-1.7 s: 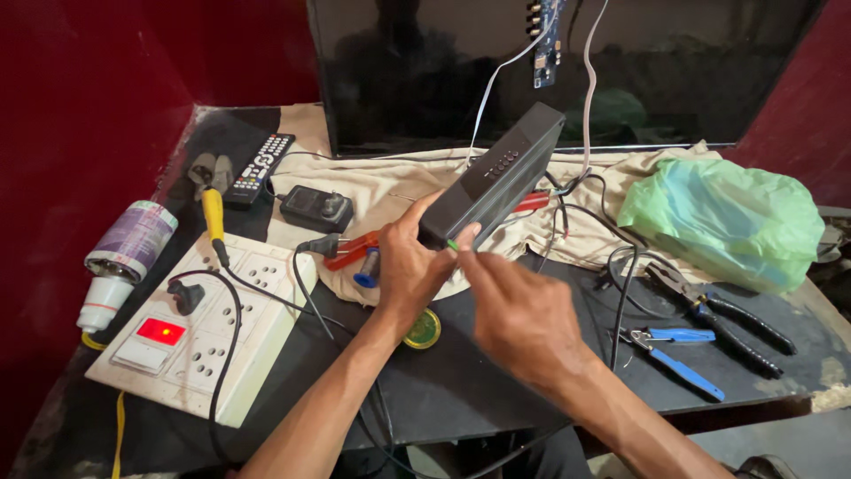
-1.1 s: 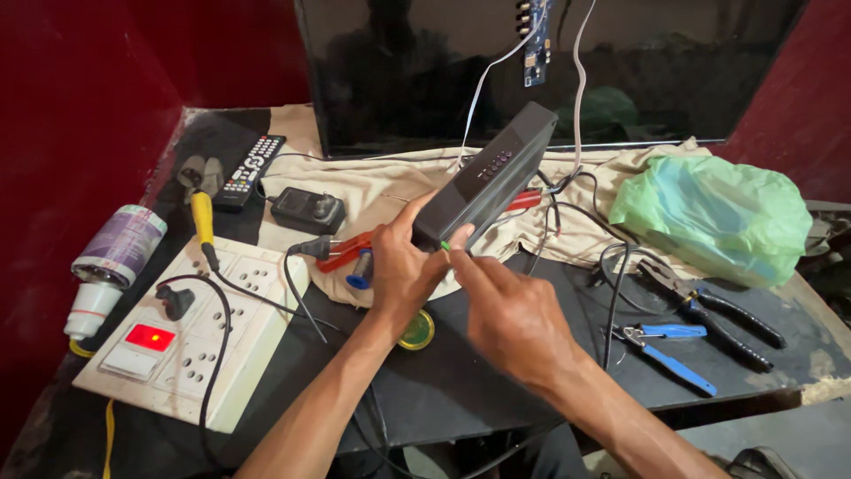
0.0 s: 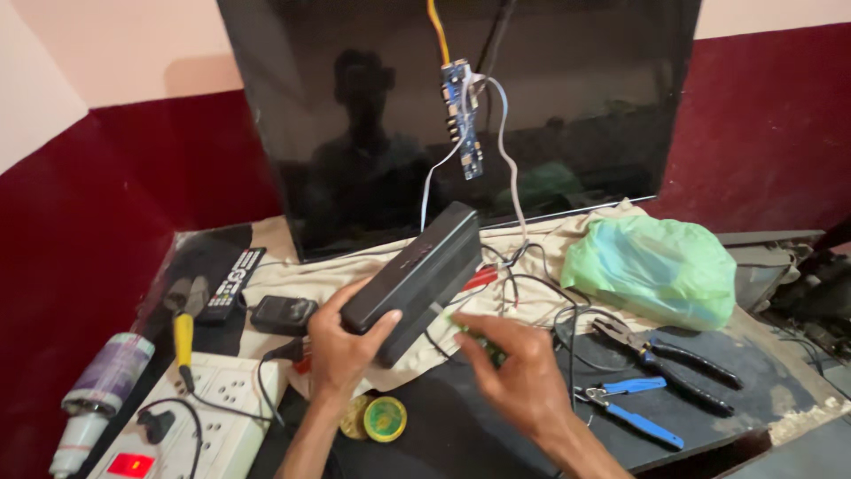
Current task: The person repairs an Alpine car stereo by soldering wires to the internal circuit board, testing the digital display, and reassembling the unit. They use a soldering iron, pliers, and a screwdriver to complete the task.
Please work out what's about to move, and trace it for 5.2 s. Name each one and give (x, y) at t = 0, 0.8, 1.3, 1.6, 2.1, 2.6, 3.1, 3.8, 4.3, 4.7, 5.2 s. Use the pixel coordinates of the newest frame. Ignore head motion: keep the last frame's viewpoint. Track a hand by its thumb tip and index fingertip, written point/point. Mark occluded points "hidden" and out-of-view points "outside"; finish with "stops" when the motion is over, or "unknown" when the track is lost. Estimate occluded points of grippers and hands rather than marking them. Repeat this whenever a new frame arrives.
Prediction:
black rectangular stereo unit: (416, 282) (379, 277) (374, 288) (374, 289) (373, 294) (374, 296) (381, 297) (388, 295) (392, 295) (383, 271) (395, 256)
green screwdriver: (476, 338) (495, 276) (492, 270) (487, 265) (490, 277) (489, 278) (492, 284) (501, 288) (503, 286) (514, 286) (494, 260)
left hand: (398, 314)/(376, 277) (445, 253)/(431, 216) (457, 249)/(433, 228) (459, 252)/(436, 233) (463, 259)/(438, 237) (460, 260)/(440, 235) (471, 268)/(444, 240) (472, 269)/(459, 242) (477, 267)/(464, 248) (440, 234)/(416, 207) (369, 221)/(358, 194)
right hand: (460, 341)/(458, 319) (493, 285)/(489, 263) (482, 270)/(484, 248) (483, 272)/(478, 251) (485, 272)/(485, 256) (479, 282)/(489, 262) (482, 290)/(488, 271) (497, 294)/(500, 278) (496, 296)/(501, 280) (508, 289)/(509, 266) (486, 267)/(487, 230)

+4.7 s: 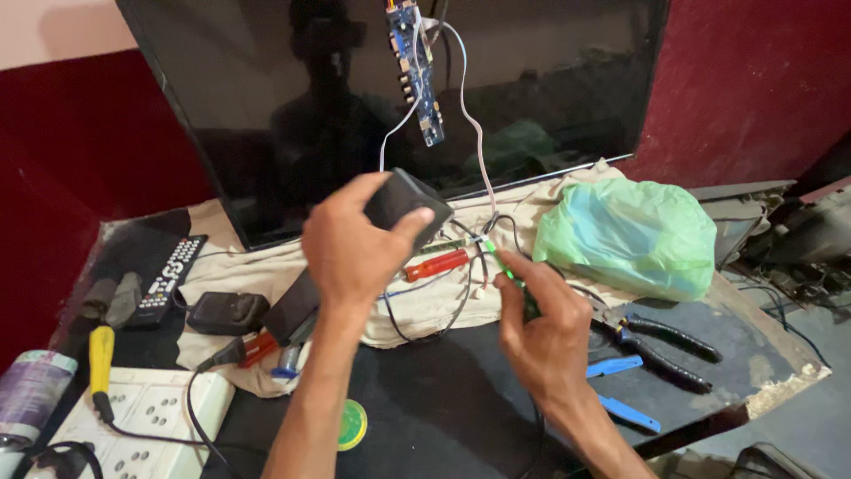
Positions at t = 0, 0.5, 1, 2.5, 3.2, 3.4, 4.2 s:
black rectangular stereo unit: (362, 259) (374, 244) (386, 260) (398, 248) (394, 248) (388, 246) (370, 248)
green screwdriver: (511, 274) (488, 245) (456, 238) (443, 227) (458, 237) (461, 242) (437, 215)
left hand: (426, 216)/(396, 184) (341, 205)/(327, 172) (417, 216)/(363, 183) (411, 232)/(383, 199) (426, 225)/(387, 199) (419, 221)/(386, 200) (418, 221)/(392, 190)
right hand: (503, 277)/(505, 252) (479, 253)/(480, 210) (444, 248)/(443, 207) (460, 258)/(445, 226) (457, 236)/(445, 222) (447, 248)/(447, 215) (456, 248)/(446, 217)

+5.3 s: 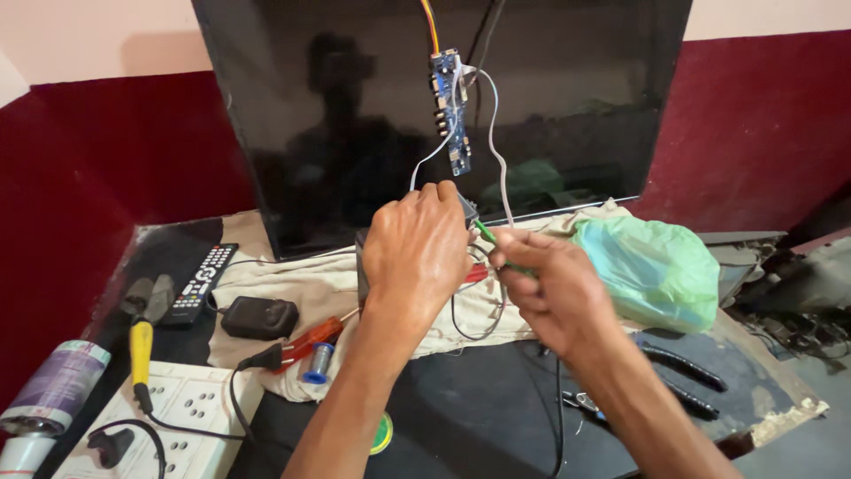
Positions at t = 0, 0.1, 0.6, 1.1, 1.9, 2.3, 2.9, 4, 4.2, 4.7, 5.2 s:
green screwdriver: (496, 245) (499, 246) (499, 250) (501, 247) (482, 225) (500, 248) (504, 251) (504, 255) (498, 254) (488, 235) (489, 236)

